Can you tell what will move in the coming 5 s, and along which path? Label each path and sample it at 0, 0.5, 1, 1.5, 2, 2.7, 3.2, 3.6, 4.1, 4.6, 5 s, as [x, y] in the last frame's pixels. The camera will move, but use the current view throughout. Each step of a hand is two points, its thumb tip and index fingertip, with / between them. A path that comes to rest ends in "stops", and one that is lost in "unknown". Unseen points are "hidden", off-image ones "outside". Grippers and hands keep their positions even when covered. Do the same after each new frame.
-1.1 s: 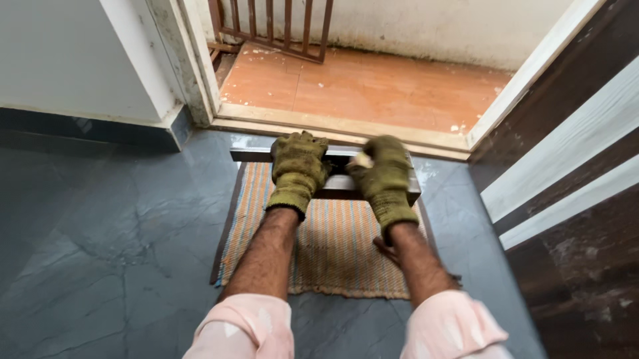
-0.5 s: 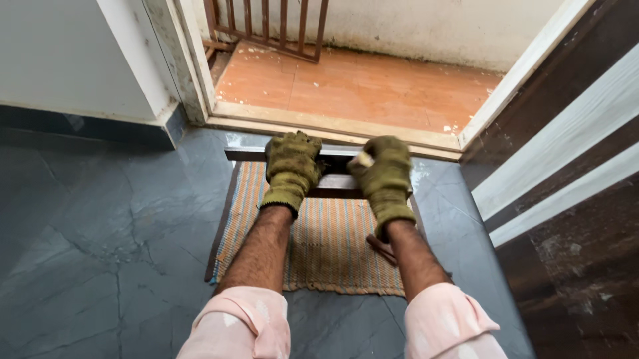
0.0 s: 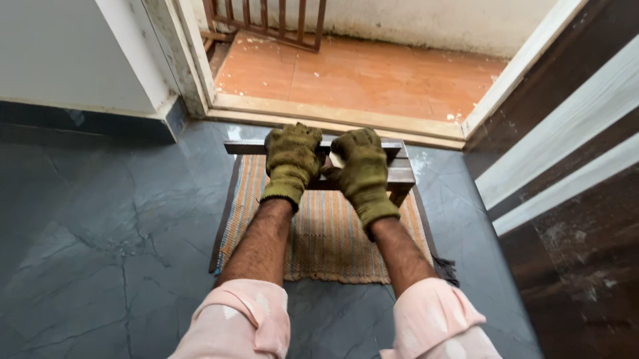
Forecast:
dark rectangular metal tube: [313, 150] [314, 155] [313, 152] [314, 158] [316, 161] [310, 158] [297, 162] [294, 159] stops
small folded sandpaper piece: [336, 160] [357, 158] [336, 160] [350, 164] [358, 165] [395, 152] [373, 161] [359, 164] stops
left hand: [328, 166]/[317, 143] [328, 167]/[317, 141] [336, 169]/[316, 142] [326, 171]/[316, 144] [332, 167]/[315, 144] [338, 170]/[319, 148] [347, 170]/[336, 154] [347, 170]/[337, 150] [345, 172]/[337, 152] [350, 170]/[339, 146] [348, 168]/[337, 146]
right hand: [335, 162]/[345, 150] [341, 162]/[352, 150] [339, 164]/[347, 154] [340, 170]/[351, 155] [346, 165]/[354, 155] [377, 150]/[384, 142] [356, 160]/[360, 145] [350, 165]/[354, 150] [349, 170]/[360, 152] stops

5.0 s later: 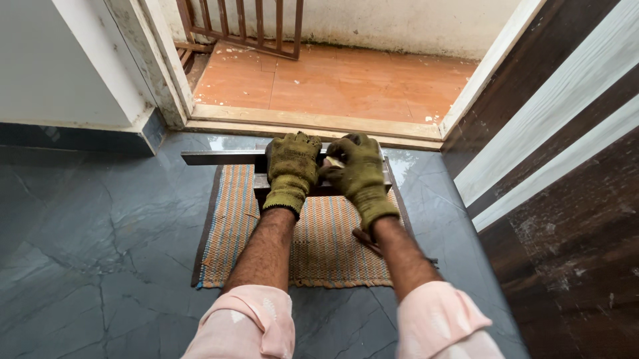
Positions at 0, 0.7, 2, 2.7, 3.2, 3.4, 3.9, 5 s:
small folded sandpaper piece: [333, 162] [339, 160] [380, 152] [332, 167] [336, 164] [337, 164] [326, 168] [323, 167]
right hand: [330, 168]/[336, 155] [328, 168]/[332, 154] [373, 150]/[379, 145] [330, 170]/[336, 158] [327, 170]/[332, 156] [327, 165]/[331, 156] [332, 171]/[335, 160] [321, 168]/[328, 160]

